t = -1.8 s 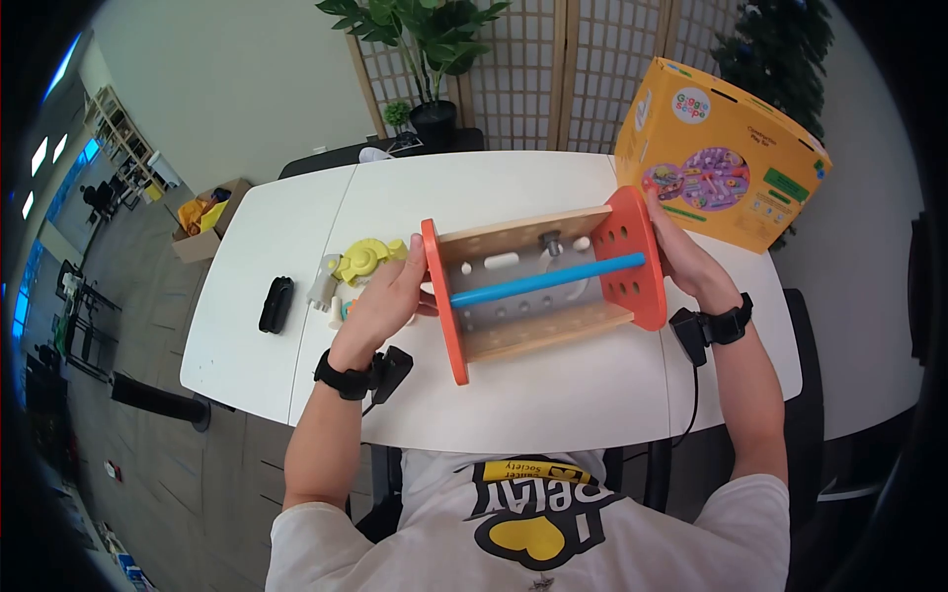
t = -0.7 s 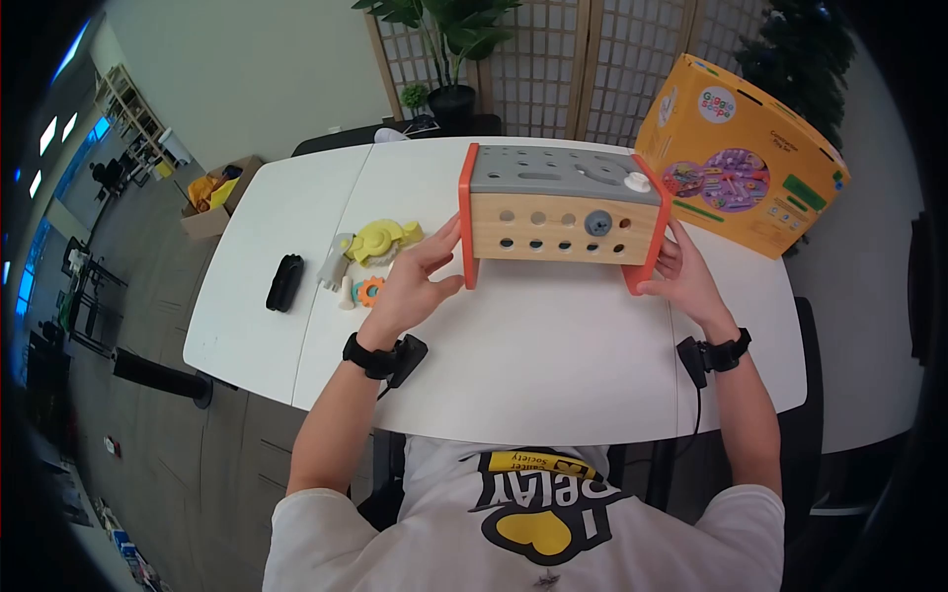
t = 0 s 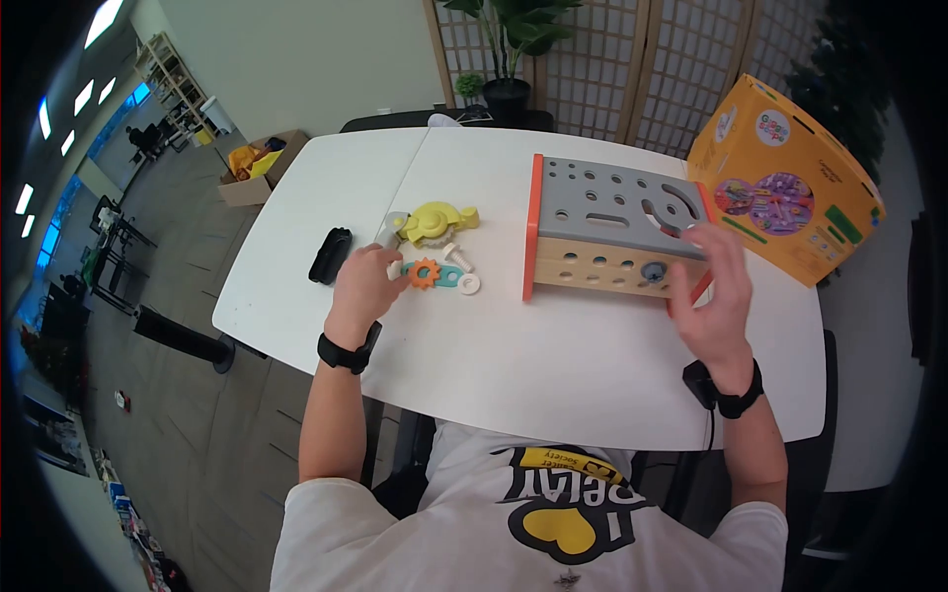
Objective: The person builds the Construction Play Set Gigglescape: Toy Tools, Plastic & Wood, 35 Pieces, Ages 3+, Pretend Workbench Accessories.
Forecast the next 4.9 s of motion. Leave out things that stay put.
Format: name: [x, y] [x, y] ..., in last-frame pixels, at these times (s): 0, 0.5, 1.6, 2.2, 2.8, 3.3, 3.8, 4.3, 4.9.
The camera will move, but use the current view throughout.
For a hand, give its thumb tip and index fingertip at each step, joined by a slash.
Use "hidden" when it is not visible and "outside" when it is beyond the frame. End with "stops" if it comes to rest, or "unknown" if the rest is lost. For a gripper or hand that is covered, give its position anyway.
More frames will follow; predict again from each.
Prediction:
orange gear: [424, 274] [424, 274] [421, 228] [455, 247] [540, 303] [598, 293] [609, 282] [616, 271] [621, 267]
white toy bolt: [396, 271] [391, 277] [383, 236] [452, 248] [548, 287] [603, 283] [612, 286] [610, 280] [612, 274]
left hand: [403, 282]/[402, 260] [393, 287]/[398, 275] [372, 257]/[374, 232] [436, 269]/[435, 251] [521, 315]/[528, 286] [581, 307]/[581, 282] [596, 293]/[620, 231] stops
right hand: [678, 269]/[684, 237] [442, 329]/[435, 299] [442, 228]/[425, 224] [487, 246]/[469, 218] [554, 307]/[534, 300] [594, 314]/[603, 295] [612, 299]/[619, 284] [616, 289]/[616, 274] [670, 252]/[670, 228]

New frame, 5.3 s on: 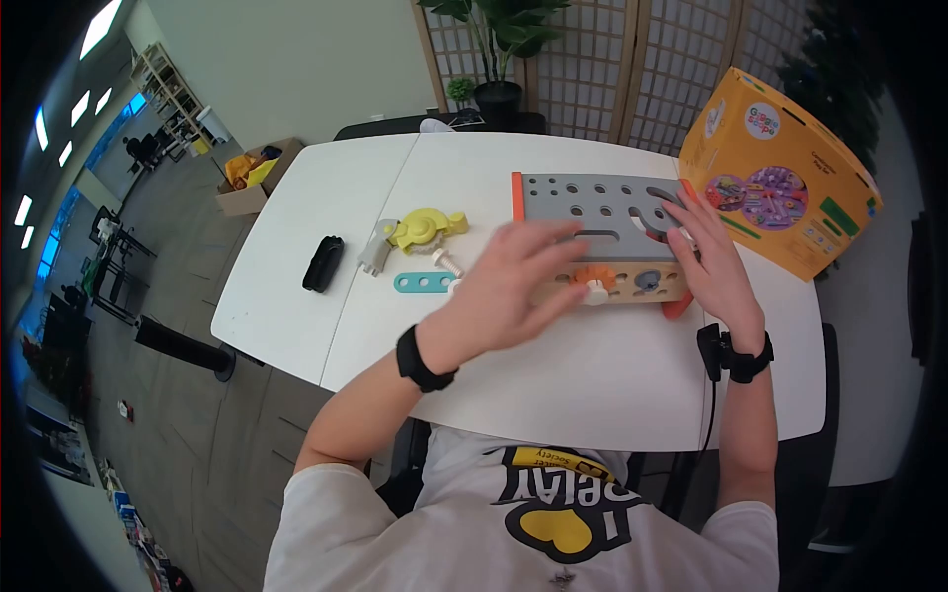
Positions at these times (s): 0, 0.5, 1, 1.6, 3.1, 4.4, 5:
wooden toy workbench with red ends: [604, 238] [604, 238] [604, 238] [604, 238] [610, 249] [628, 244] [616, 245]
orange gear: [594, 280] [594, 280] [594, 280] [594, 280] [594, 280] [620, 281] [592, 199]
white toy bolt: [595, 293] [595, 293] [595, 293] [595, 293] [595, 293] [625, 290] [593, 187]
white toy bolt: [446, 262] [446, 262] [446, 262] hidden [487, 235] hidden hidden
yellow and gray toy saw: [416, 231] [421, 228] [454, 144] [547, 153] [610, 169] [588, 150] [537, 133]
left hand: [564, 282]/[577, 243] [390, 241]/[395, 213] [427, 168]/[430, 138] [541, 160]/[544, 117] [480, 250]/[480, 234] [546, 328]/[538, 207] [518, 228]/[518, 212]
right hand: [672, 232]/[668, 204] [672, 234]/[668, 208] [674, 237]/[669, 209] [675, 237]/[670, 208] [699, 232]/[683, 206] [697, 309]/[693, 265] [731, 248]/[707, 225]

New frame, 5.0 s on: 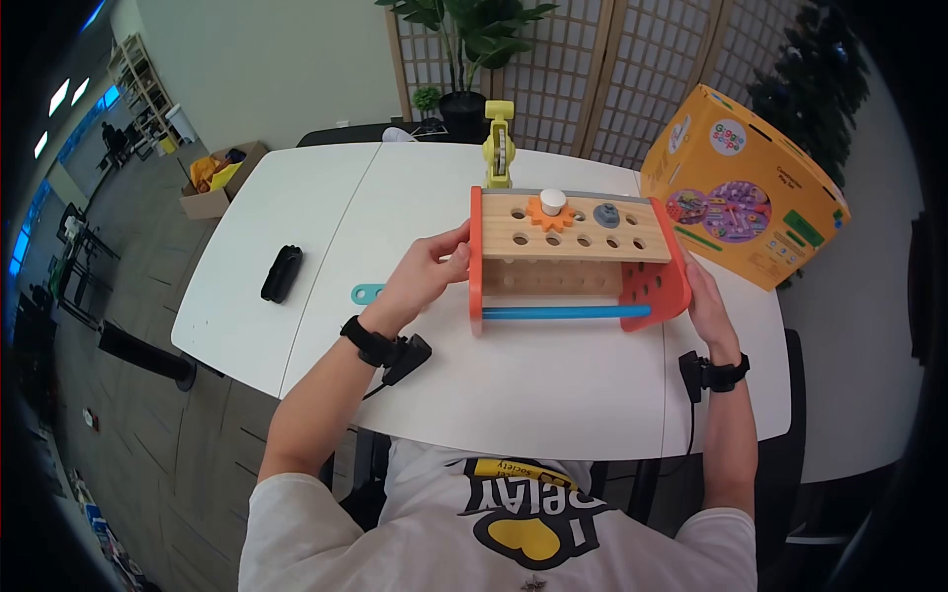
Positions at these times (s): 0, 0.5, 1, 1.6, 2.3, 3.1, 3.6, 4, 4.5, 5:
white toy nut: [418, 303] [418, 303] [416, 296] [462, 302] [515, 288] [502, 275] stops
yellow and gray toy saw: [499, 147] [499, 174] stops
left hand: [476, 242]/[476, 225] [464, 235]/[473, 259] [416, 307]/[422, 289] [452, 306]/[450, 286] [442, 259]/[447, 262] [461, 274]/[458, 271] stops
right hand: [691, 261]/[667, 239] [690, 258]/[666, 242] [639, 303]/[629, 280] [510, 328]/[491, 291] [520, 297]/[520, 284] [504, 278]/[505, 269] [509, 283]/[509, 277] stops

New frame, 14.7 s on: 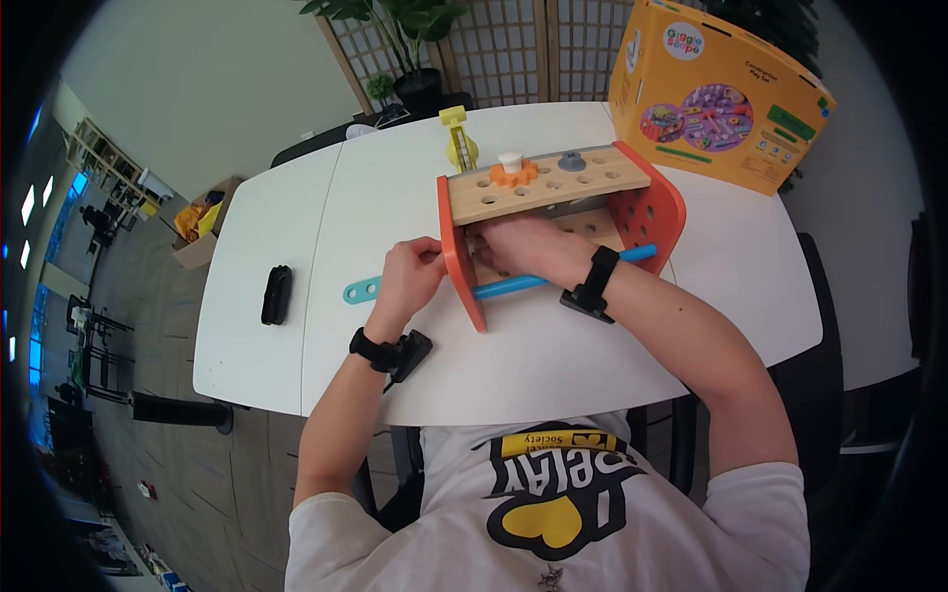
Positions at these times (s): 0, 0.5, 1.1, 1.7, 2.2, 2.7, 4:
wooden toy workbench with red ends: [555, 225] [555, 225] [555, 225] [545, 202] [527, 188] stops
orange gear: [512, 173] [512, 173] [512, 173] [506, 161] [502, 196] [509, 227] [509, 227]
white toy bolt: [510, 161] [510, 161] [510, 161] [504, 148] [504, 202] [512, 236] [512, 236]
yellow and gray toy saw: [459, 141] [459, 141] [459, 141] [440, 105] [421, 79] [435, 114] [435, 114]
teal strip with holes: [363, 290] [363, 290] [363, 290] [363, 290] [363, 290] [363, 290] [439, 186]
left hand: [450, 254]/[446, 253] [450, 253]/[447, 253] [431, 193]/[444, 221] [434, 192]/[438, 186] [439, 237]/[423, 173] [409, 258]/[409, 212] [428, 198]/[430, 168]
right hand: [485, 251]/[478, 240] [479, 251]/[476, 244] [634, 158]/[635, 129] [641, 148]/[620, 141] [628, 199]/[627, 129] [629, 210]/[630, 147] [623, 193]/[625, 146]

